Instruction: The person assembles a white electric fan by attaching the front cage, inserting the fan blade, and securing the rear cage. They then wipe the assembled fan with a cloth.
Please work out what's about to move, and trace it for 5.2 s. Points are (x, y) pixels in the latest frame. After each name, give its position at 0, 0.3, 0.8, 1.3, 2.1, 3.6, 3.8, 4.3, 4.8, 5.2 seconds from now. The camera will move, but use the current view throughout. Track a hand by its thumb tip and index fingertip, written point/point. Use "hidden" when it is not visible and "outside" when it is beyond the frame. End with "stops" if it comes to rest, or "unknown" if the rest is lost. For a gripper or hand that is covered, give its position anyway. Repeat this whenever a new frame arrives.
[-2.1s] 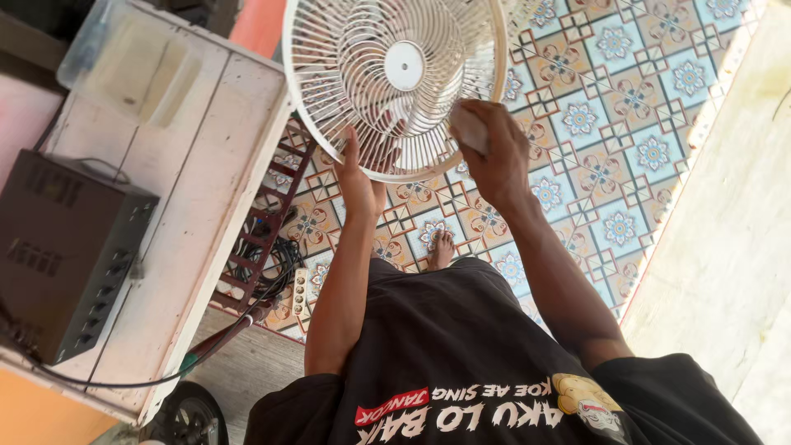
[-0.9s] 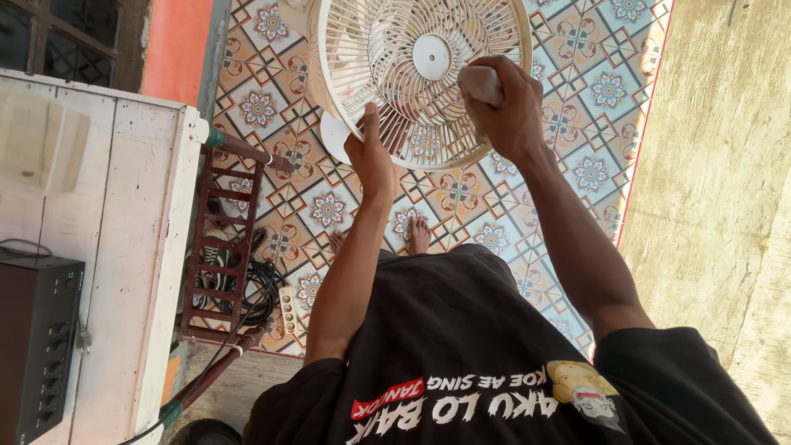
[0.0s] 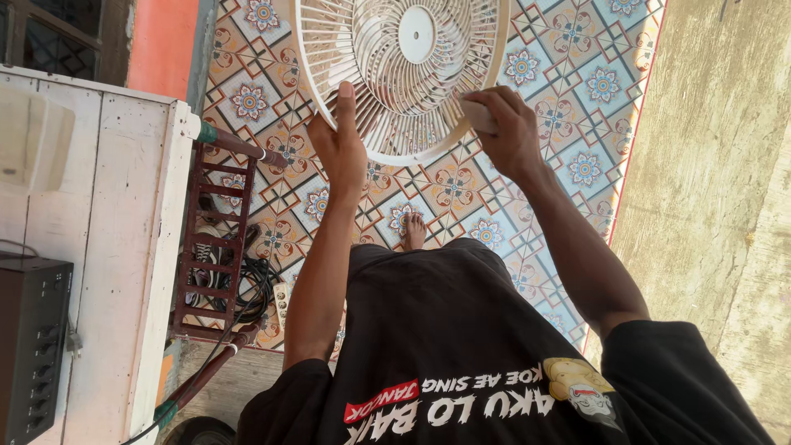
white round front fan cage: (410, 41) (441, 58) (443, 74) (466, 79) (463, 96) (424, 70) (410, 59) (457, 61) (455, 115) (451, 105)
grey wiping cloth: (477, 116) (453, 103) (444, 136) (442, 117) (449, 65) (432, 89) (455, 115) (525, 84) (550, 113) (581, 52)
left hand: (351, 92)/(366, 107) (381, 108)/(387, 105) (383, 112)/(392, 108) (394, 114)/(402, 111) (405, 129)/(410, 151) (343, 110)/(366, 108) (361, 114)/(369, 119) (477, 175)/(463, 119) (343, 98)/(354, 82) (376, 107)/(387, 102)
right hand: (468, 122)/(462, 99) (443, 111)/(442, 86) (444, 130)/(437, 104) (437, 132)/(429, 106) (438, 81)/(437, 54) (436, 110)/(434, 88) (482, 84)/(460, 71) (516, 94)/(515, 74) (571, 86)/(559, 86) (569, 52)/(594, 31)

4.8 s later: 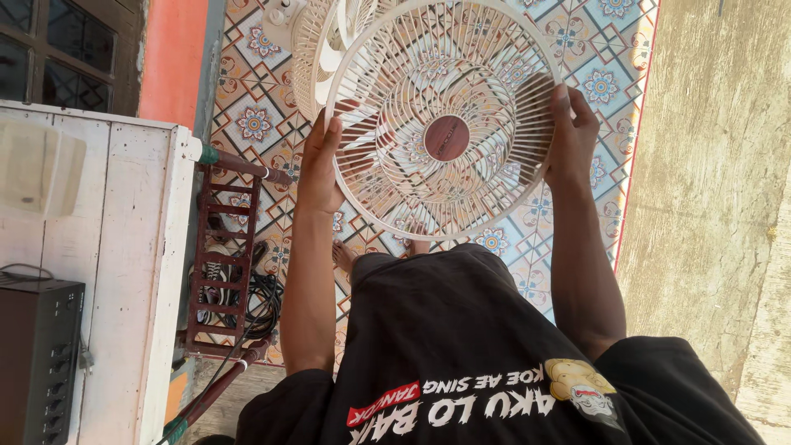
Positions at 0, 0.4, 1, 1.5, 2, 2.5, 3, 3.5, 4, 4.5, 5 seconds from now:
white round front fan cage: (445, 126) (440, 116) (435, 106) (460, 113) (374, 96) (343, 164) (268, 237) (258, 227) (264, 193) (386, 146) (420, 91)
grey wiping cloth: (536, 121) (563, 62) (431, 178) (419, 129) (486, 113) (328, 110) (23, 234) (111, 262) stops
left hand: (333, 114)/(344, 98) (366, 121)/(377, 116) (359, 112)/(373, 112) (387, 111)/(389, 93) (302, 119)/(304, 100) (267, 179)/(275, 165) (238, 223)/(232, 211) (225, 212)/(228, 199) (200, 198)/(211, 173) (297, 157)/(306, 133) (351, 129)/(342, 126)
right hand: (558, 93)/(547, 93) (554, 59)/(578, 38) (437, 179)/(421, 165) (415, 126)/(410, 97) (515, 93)/(511, 85) (415, 38)/(363, 44) (151, 121)/(152, 128) (215, 112)/(218, 109) (375, 130)/(381, 125) (475, 114)/(470, 104) (495, 29)/(493, 24)

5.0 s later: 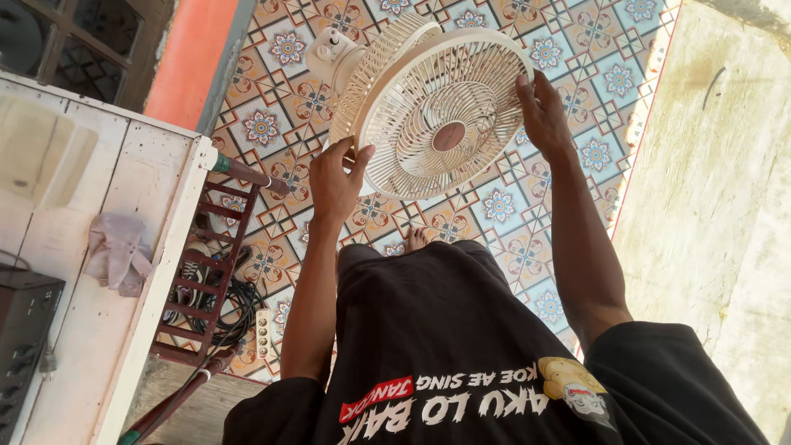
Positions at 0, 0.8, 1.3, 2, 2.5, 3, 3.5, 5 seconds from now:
white round front fan cage: (442, 121) (412, 122) (416, 134) (402, 131) (391, 141) (385, 125) (385, 126) (382, 140)
left hand: (372, 146)/(362, 142) (382, 156)/(366, 143) (370, 176)/(358, 167) (352, 174)/(334, 166) (343, 185)/(324, 178) (363, 163)/(316, 165) (355, 164)/(313, 161) (331, 192)/(305, 151)
right hand: (521, 77)/(517, 72) (435, 101)/(429, 46) (475, 88)/(476, 73) (451, 69)/(457, 56) (436, 86)/(445, 68) (427, 71)/(436, 48) (430, 75)/(434, 56) (430, 99)/(413, 59)

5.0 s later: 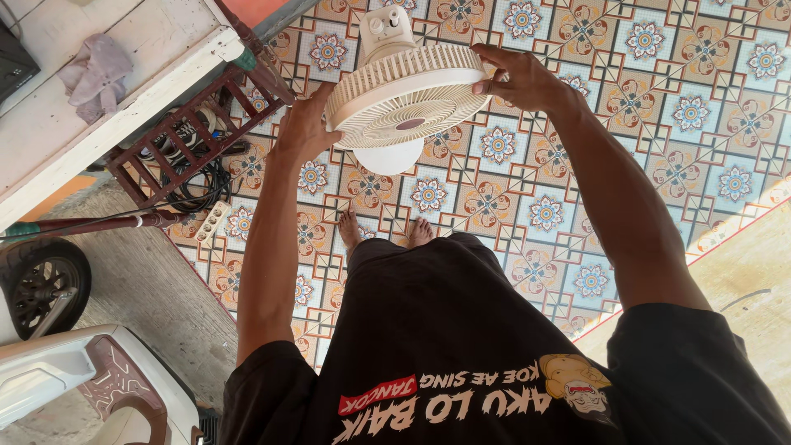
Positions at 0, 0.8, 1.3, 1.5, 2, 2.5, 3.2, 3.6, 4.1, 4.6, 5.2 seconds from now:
white round front fan cage: (409, 111) (414, 121) (437, 133) (432, 127) (436, 136) (446, 133) (462, 127) (467, 137) (475, 138) (464, 142) (459, 147)
white pedestal fan body: (397, 62) (378, 76) (406, 87) (400, 74) (409, 75) (418, 78) (435, 86) (456, 88) (453, 93) stops
left hand: (339, 139)/(331, 88) (353, 156)/(335, 120) (368, 170)/(356, 132) (366, 168)/(356, 136) (363, 173)/(356, 143) (374, 171)/(365, 132) (410, 159)/(394, 114) (421, 166)/(404, 113) (488, 143)/(454, 92) (476, 142)/(441, 92) (356, 142)/(381, 131)
right hand: (472, 91)/(473, 45) (508, 98)/(493, 91) (477, 136)/(453, 132) (480, 127)/(446, 115) (475, 111)/(450, 93) (439, 160)/(404, 132) (422, 160)/(410, 140) (534, 139)/(523, 128) (520, 81)/(499, 75) (512, 91)/(500, 88) (574, 112)/(530, 105)

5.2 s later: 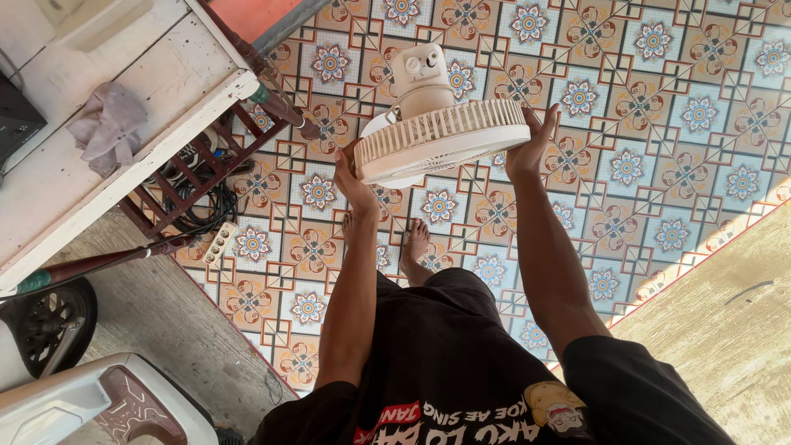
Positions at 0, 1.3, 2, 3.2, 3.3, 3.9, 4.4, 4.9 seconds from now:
white round front fan cage: (442, 153) (444, 165) (439, 163) (408, 115) (402, 98) outside outside outside
white pedestal fan body: (430, 109) (433, 123) (426, 120) (406, 61) (405, 46) outside outside outside
left hand: (336, 156)/(362, 143) (345, 182)/(355, 168) (332, 164)/(358, 149) (348, 144)/(367, 128) (345, 132)/(366, 117) (344, 40)/(367, 28) outside outside
right hand: (555, 112)/(511, 105) (522, 143)/(502, 127) (558, 118)/(525, 101) (428, 106)/(454, 33) (426, 92)/(452, 17) outside outside outside

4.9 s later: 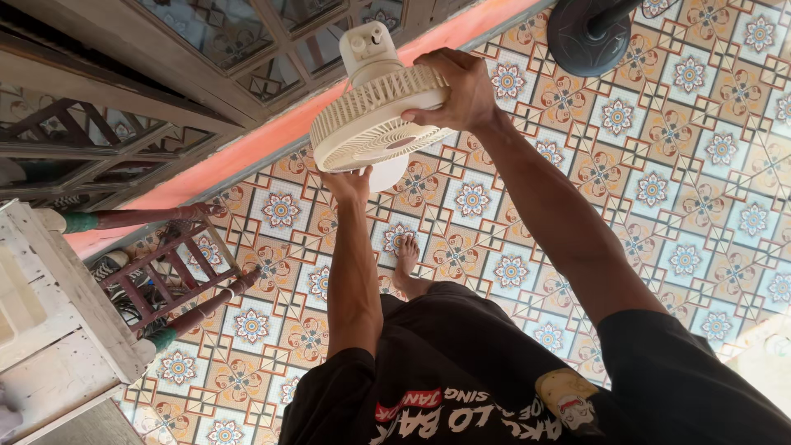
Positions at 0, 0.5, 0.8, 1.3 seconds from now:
white round front fan cage: (384, 132) (369, 138) (306, 127) (306, 127)
white pedestal fan body: (378, 82) (370, 85) (356, 78) (356, 78)
left hand: (317, 163)/(335, 150) (322, 168)/(338, 166) (360, 186)/(359, 186) (405, 183)/(407, 141)
right hand: (403, 119)/(419, 65) (400, 112)/(408, 59) (421, 83)/(437, 37) (443, 114)/(443, 99)

